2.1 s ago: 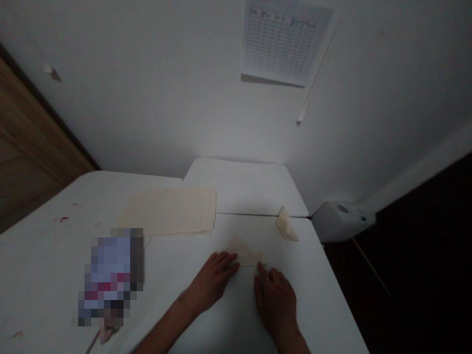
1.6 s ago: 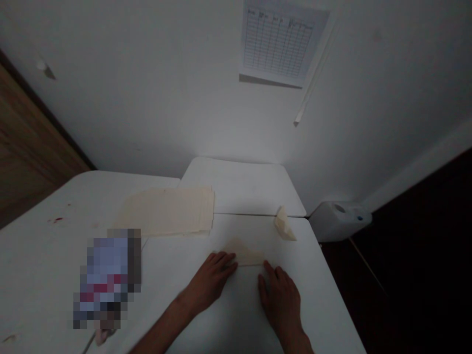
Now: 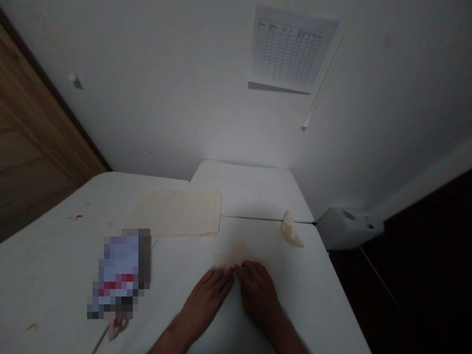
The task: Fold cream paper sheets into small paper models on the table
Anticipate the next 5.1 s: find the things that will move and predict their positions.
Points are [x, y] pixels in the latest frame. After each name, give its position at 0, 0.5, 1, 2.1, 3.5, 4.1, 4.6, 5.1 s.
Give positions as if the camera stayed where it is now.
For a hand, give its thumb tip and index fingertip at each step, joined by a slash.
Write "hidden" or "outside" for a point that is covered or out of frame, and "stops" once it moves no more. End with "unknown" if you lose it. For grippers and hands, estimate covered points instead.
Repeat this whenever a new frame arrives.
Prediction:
partly folded cream paper sheet: [242, 257] [240, 258] [241, 257] [243, 257] [242, 259] [247, 272] [247, 249] [244, 257]
left hand: [219, 288]/[237, 279] [204, 293]/[216, 276] [219, 289]/[233, 270] [224, 268]/[230, 258] unknown
right hand: [246, 283]/[234, 268] [246, 284]/[235, 268] [246, 284]/[233, 267] [264, 267]/[258, 254] [268, 255]/[267, 256] [268, 255]/[267, 261] [277, 262]/[266, 258] [261, 276]/[251, 267]

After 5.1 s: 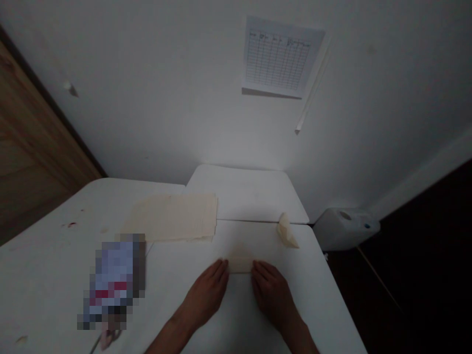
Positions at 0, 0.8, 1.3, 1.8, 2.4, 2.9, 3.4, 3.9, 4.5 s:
left hand: [221, 282]/[230, 273] [221, 279]/[223, 266] [223, 268]/[226, 259] [223, 267]/[228, 257] [221, 261]/[224, 261] [221, 267]/[227, 268] [226, 284]/[235, 269] [229, 281]/[236, 276] [227, 285]/[233, 286]
right hand: [258, 279]/[248, 270] [258, 281]/[259, 261] [253, 260]/[249, 245] [256, 259]/[253, 257] [258, 258]/[254, 258] [259, 273]/[252, 273] [262, 272]/[252, 258] [252, 275]/[243, 270] [251, 278]/[239, 268]

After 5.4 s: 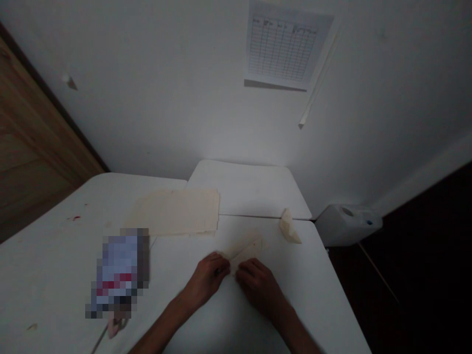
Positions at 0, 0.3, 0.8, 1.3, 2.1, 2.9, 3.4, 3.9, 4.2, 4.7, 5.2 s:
left hand: [228, 269]/[229, 274] [227, 267]/[230, 268] [217, 289]/[229, 279] [215, 289]/[226, 275] [212, 288]/[221, 274] [220, 291]/[232, 278] [213, 288]/[222, 273] [216, 282]/[228, 269] [220, 278]/[228, 266] [247, 280]/[253, 271] [254, 273]/[255, 269]
right hand: [239, 279]/[237, 280] [239, 284]/[233, 280] [240, 285]/[231, 280] [242, 287]/[228, 277] [237, 284]/[224, 274] [247, 286]/[236, 277] [246, 287]/[236, 278] [259, 272]/[250, 260] [263, 254]/[266, 233] [261, 255]/[257, 242] [258, 258]/[256, 238]

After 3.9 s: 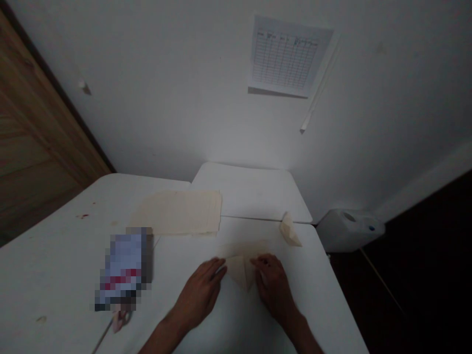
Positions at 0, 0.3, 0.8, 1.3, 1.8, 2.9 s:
partly folded cream paper sheet: [243, 264] [243, 262] [245, 256] [243, 252] stops
left hand: [217, 282]/[229, 270] [221, 278]/[229, 267] [248, 281]/[253, 272] [254, 274]/[255, 270] [255, 269]/[254, 275] [251, 266]/[253, 273]
right hand: [259, 273]/[250, 261] [263, 256]/[267, 235] [261, 257]/[258, 243] [259, 259]/[257, 239] [265, 254]/[264, 241] [268, 278]/[258, 267]

